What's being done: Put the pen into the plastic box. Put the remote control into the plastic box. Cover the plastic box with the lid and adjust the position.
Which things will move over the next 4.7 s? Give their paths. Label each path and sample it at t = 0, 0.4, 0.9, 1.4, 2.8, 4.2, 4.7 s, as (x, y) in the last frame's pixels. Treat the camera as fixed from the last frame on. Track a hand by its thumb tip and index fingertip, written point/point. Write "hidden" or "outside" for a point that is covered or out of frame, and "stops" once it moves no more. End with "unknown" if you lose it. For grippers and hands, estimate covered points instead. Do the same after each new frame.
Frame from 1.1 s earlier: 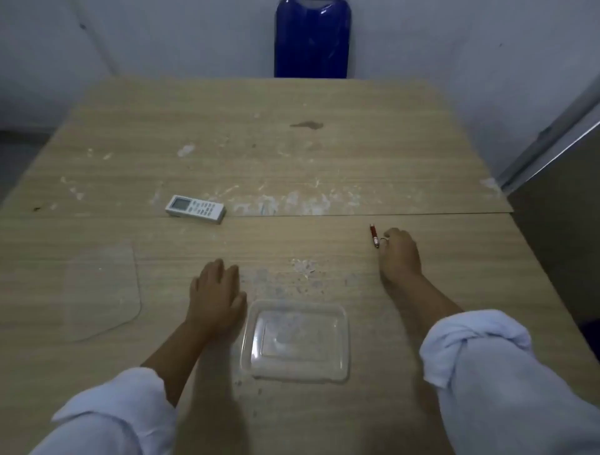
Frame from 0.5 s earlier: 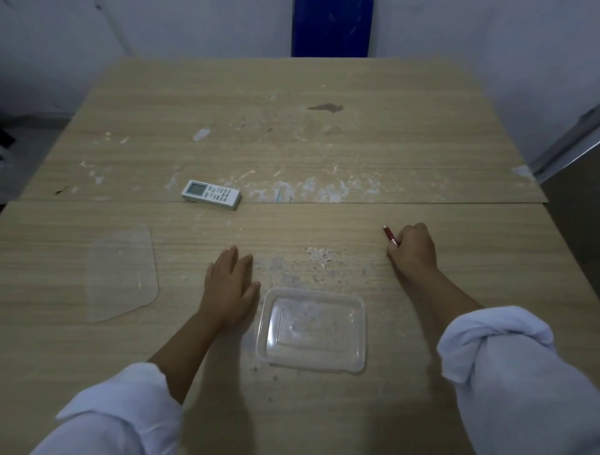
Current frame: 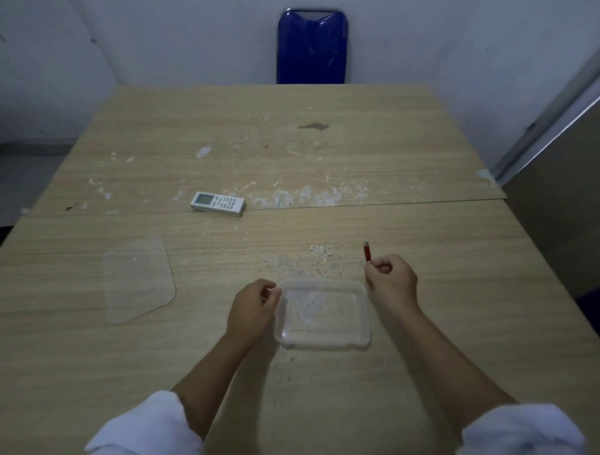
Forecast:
small red pen: (367, 253) (352, 305) (350, 300) hidden (355, 307) stops
white remote control: (218, 204) (218, 204) (218, 204) (218, 204) (314, 287) (319, 307) (319, 307)
left hand: (277, 288)/(275, 285) (276, 298)/(277, 297) (272, 292)/(274, 296) (219, 230)/(214, 220) (304, 298)/(307, 273) (152, 290)/(152, 279) (106, 299)/(102, 296)
right hand: (367, 266)/(370, 268) (355, 311)/(363, 308) (349, 297)/(356, 296) (305, 251)/(316, 231) (364, 297)/(362, 298) (260, 288)/(264, 273) (250, 301)/(256, 290)

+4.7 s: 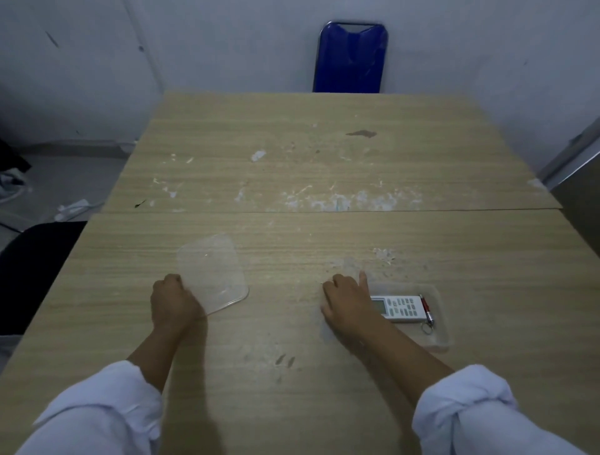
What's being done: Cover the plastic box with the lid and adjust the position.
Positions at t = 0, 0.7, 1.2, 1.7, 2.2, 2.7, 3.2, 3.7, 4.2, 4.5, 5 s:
small red pen: (427, 311) (427, 311) (427, 311) (427, 311) (427, 311) (427, 311) (427, 311) (427, 311) (427, 311) (427, 311) (397, 294)
white remote control: (396, 308) (396, 308) (396, 308) (396, 308) (396, 308) (396, 308) (396, 308) (396, 308) (396, 308) (396, 308) (365, 300)
clear plastic box: (398, 316) (398, 316) (398, 316) (398, 316) (398, 316) (398, 316) (398, 316) (398, 316) (398, 316) (398, 318) (369, 308)
clear plastic lid: (212, 274) (311, 248) (400, 278) (401, 307) (396, 314) (394, 313) (392, 312) (388, 313) (392, 313) (390, 312) (363, 302)
left hand: (186, 294)/(180, 290) (283, 247)/(286, 230) (405, 294)/(412, 277) (361, 306)/(359, 308) (358, 304)/(355, 292) (355, 301)/(352, 289) (350, 301)/(342, 284) (375, 303)/(360, 276) (356, 296)/(334, 280) (368, 310)/(351, 304) (323, 307)/(323, 311)
right hand: (323, 301)/(326, 290) (363, 245)/(359, 250) (440, 253)/(432, 259) (460, 324)/(452, 308) (456, 316)/(455, 326) (449, 309)/(450, 323) (447, 306)/(444, 302) (410, 312)/(421, 280) (438, 309)/(448, 295) (427, 321)/(440, 300) (417, 306)/(409, 309)

